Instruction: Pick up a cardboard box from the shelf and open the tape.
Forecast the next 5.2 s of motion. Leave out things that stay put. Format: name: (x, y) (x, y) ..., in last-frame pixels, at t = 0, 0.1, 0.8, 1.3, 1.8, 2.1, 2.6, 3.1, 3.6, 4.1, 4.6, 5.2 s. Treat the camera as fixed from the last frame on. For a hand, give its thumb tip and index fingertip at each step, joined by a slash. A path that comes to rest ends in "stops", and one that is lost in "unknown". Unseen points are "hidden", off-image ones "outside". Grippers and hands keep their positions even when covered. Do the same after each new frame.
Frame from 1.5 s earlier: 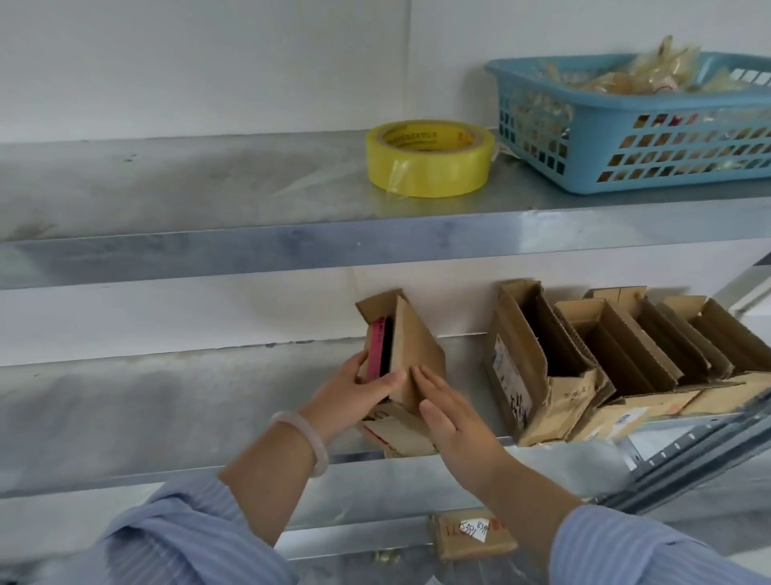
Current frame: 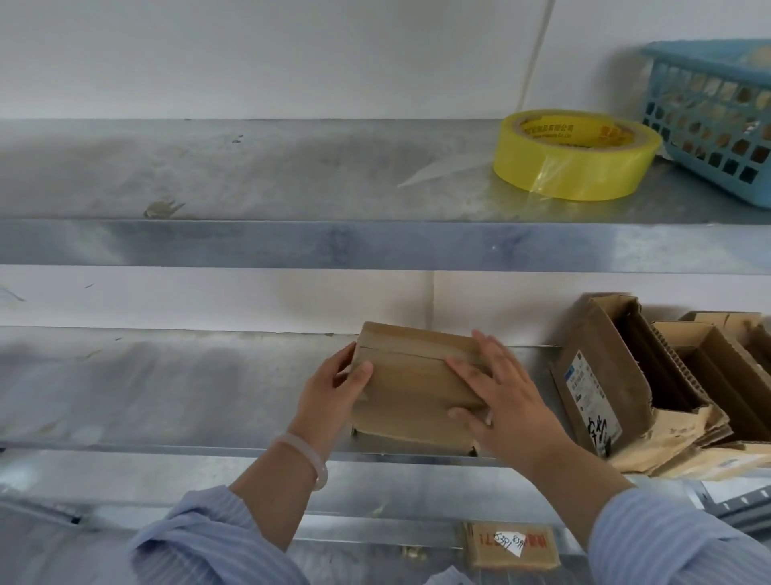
small cardboard box with pink label: (418, 386) (424, 379) (406, 361) (397, 357) (420, 369) (424, 372) (419, 375) (407, 376) (406, 381) (409, 383) (405, 389) (407, 390)
strip of clear packing tape: (416, 351) (422, 348) (389, 330) (364, 332) (416, 344) (400, 349) (373, 367) (352, 381) (352, 372) stops
left hand: (371, 358)/(369, 340) (374, 361)/(381, 352) (338, 369)/(348, 371) (322, 370)/(330, 360) (346, 366)/(363, 358) (361, 370)/(363, 361) (362, 389)/(367, 387) (330, 373)/(332, 376) (339, 348)/(343, 354) (353, 357)/(363, 358) (343, 365)/(356, 370) (375, 383)/(361, 344)
right hand: (450, 410)/(447, 353) (454, 402)/(453, 346) (442, 394)/(464, 328) (441, 390)/(445, 330) (467, 371)/(479, 327) (443, 363)/(439, 324) (391, 397)/(394, 355) (381, 401)/(386, 357) (379, 391)/(391, 356) (351, 353)/(355, 362) (351, 357)/(354, 364) (373, 360)/(361, 360)

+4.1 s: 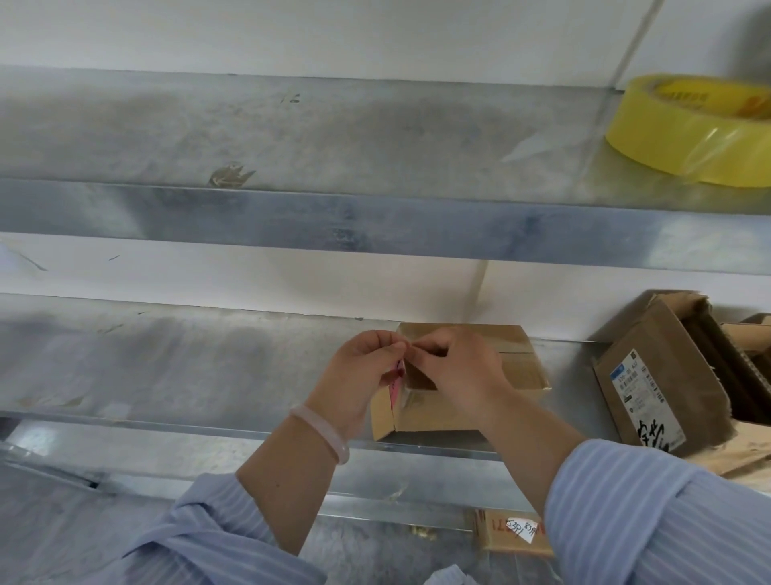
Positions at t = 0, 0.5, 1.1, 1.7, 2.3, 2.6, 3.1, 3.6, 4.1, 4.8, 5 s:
small cardboard box with pink label: (463, 379) (459, 385) (460, 386) (459, 387) (456, 389) (455, 390) stops
left hand: (403, 348)/(414, 350) (391, 355)/(407, 362) (423, 375)/(408, 334) (424, 398)/(409, 339) (419, 394)/(409, 342) (420, 395)/(408, 343) (409, 378)/(408, 341) (416, 384)/(410, 342) (414, 384)/(407, 341) (415, 385)/(408, 342) (416, 384)/(416, 345)
right hand: (398, 343)/(401, 353) (398, 347)/(399, 354) (420, 351)/(407, 350) (428, 354)/(419, 351) (432, 347)/(423, 350) (440, 343)/(430, 349) (434, 338)/(421, 340) (411, 357)/(414, 355) (421, 362)/(417, 363) (422, 340)/(408, 358) (396, 352)/(393, 363)

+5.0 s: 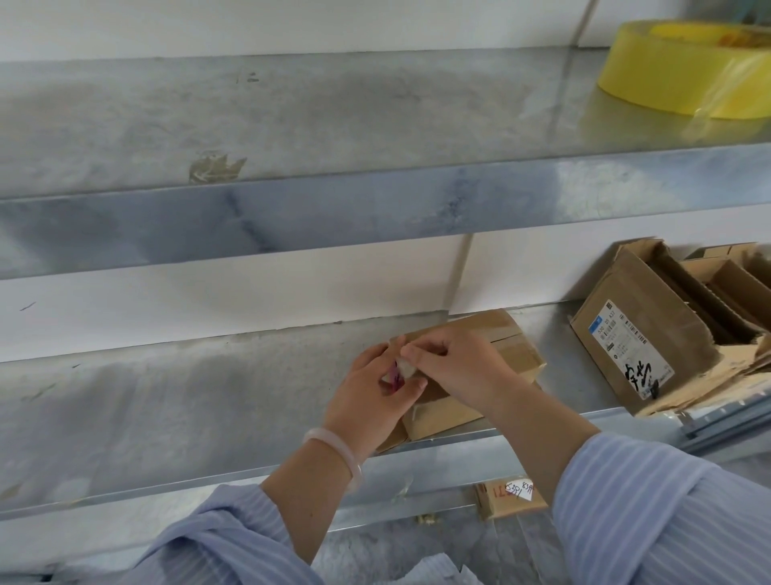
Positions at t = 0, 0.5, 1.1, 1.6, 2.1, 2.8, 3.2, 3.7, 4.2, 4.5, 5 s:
strip of clear packing tape: (406, 365) (410, 365) (406, 364) (413, 361) (416, 361) (422, 362) (421, 360) (420, 364) (412, 364) stops
left hand: (424, 377)/(415, 336) (421, 376)/(404, 336) (423, 383)/(406, 337) (424, 388)/(405, 334) (423, 387)/(408, 336) (420, 382)/(411, 337) (408, 372)/(412, 335) (418, 384)/(411, 374) (411, 375)/(411, 392) (415, 388)/(409, 389) (411, 386)/(415, 402)
right hand: (400, 348)/(397, 360) (422, 358)/(416, 352) (401, 360)/(407, 364) (413, 348)/(418, 354) (423, 344)/(427, 346) (426, 340)/(433, 343) (429, 338)/(426, 339) (433, 335)/(418, 340) (415, 369)/(416, 351) (418, 363)/(416, 349) (421, 360)/(419, 349)

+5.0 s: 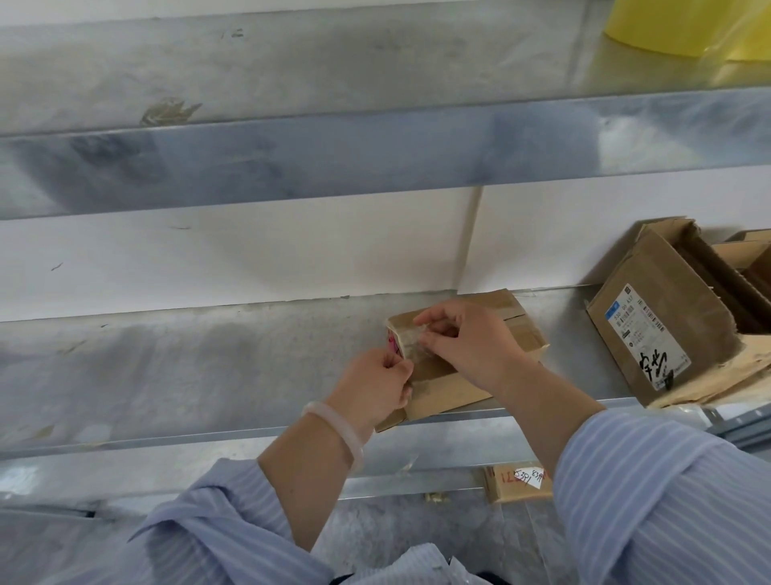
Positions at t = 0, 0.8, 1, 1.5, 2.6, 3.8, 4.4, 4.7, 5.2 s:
strip of clear packing tape: (407, 341) (412, 350) (412, 348) (414, 357) (416, 358) stops
left hand: (406, 360)/(407, 376) (404, 367)/(409, 379) (400, 368)/(407, 380) (414, 388)/(420, 389) (399, 394)/(411, 404) (414, 398)/(402, 405) (427, 407)/(435, 419) (420, 387)/(401, 385) (405, 368)/(403, 383)
right hand: (416, 334)/(414, 323) (422, 353)/(414, 332) (425, 348)/(414, 332) (424, 354)/(414, 336) (429, 353)/(417, 338) stops

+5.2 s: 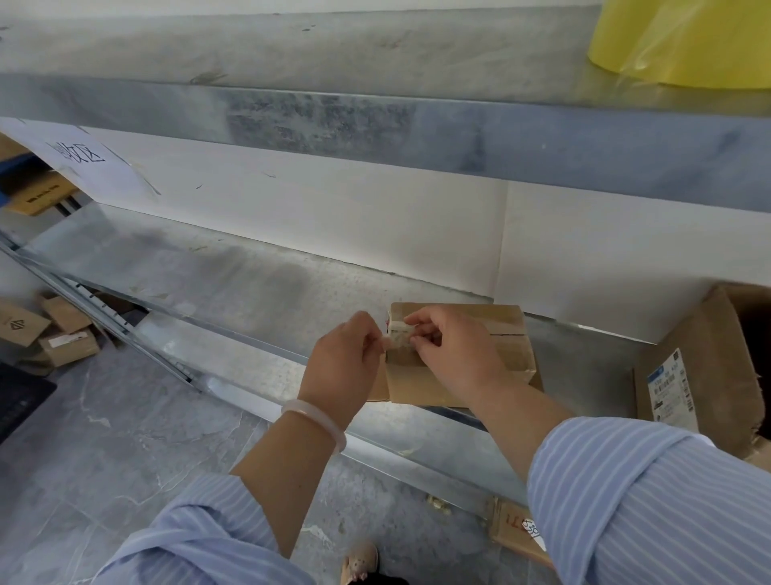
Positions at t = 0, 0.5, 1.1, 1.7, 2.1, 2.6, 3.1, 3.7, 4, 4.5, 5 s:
small cardboard box with pink label: (457, 356) (457, 356) (457, 356) (437, 354) (439, 352) (436, 348) (431, 347) stops
strip of clear packing tape: (398, 335) (401, 328) (399, 331) (408, 307) (418, 302) (419, 300) (420, 300) (424, 301) (427, 300) (430, 297) (436, 309)
left hand: (383, 335)/(374, 345) (385, 324)/(392, 315) (391, 328)/(390, 332) (403, 349)/(401, 298) (400, 344)/(402, 302) (400, 295)/(400, 301) (401, 292)/(410, 291) (412, 281)/(416, 292) (410, 266)/(411, 277) (415, 304)/(418, 292) (430, 321)/(428, 303)
right hand: (414, 335)/(404, 320) (411, 332)/(404, 317) (393, 337)/(400, 316) (404, 302)/(412, 311) (424, 292)/(426, 302) (425, 290)/(428, 299) (434, 288)/(434, 294) (434, 293)/(434, 298) (441, 293)/(443, 292) (435, 294)/(438, 287) (417, 316)/(433, 300)

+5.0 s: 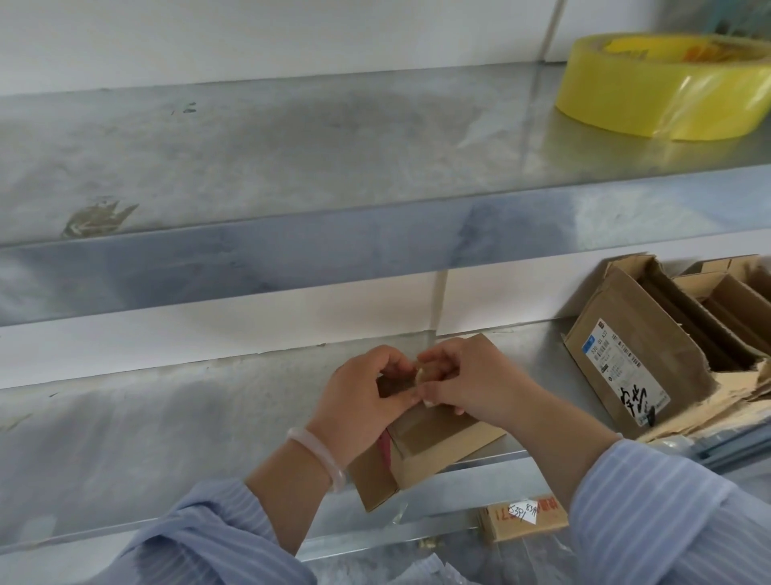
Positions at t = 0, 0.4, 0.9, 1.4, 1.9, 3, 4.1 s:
small cardboard box with pink label: (438, 422) (436, 422) (439, 419) (441, 416) (443, 415) (459, 413) (456, 406)
strip of clear packing tape: (423, 374) (451, 374) (453, 382) (455, 380) (478, 373) (495, 356) (482, 356)
left hand: (424, 390)/(414, 371) (419, 410)/(420, 364) (428, 404)/(426, 352) (441, 398)/(429, 350) (457, 417)/(428, 350) (457, 418)/(426, 358) (483, 420)/(448, 343)
right hand: (410, 391)/(412, 364) (461, 368)/(458, 361) (440, 383)/(443, 367) (452, 374)/(447, 371) (476, 370)/(474, 365) (516, 353)/(498, 338) (480, 355)/(486, 357)

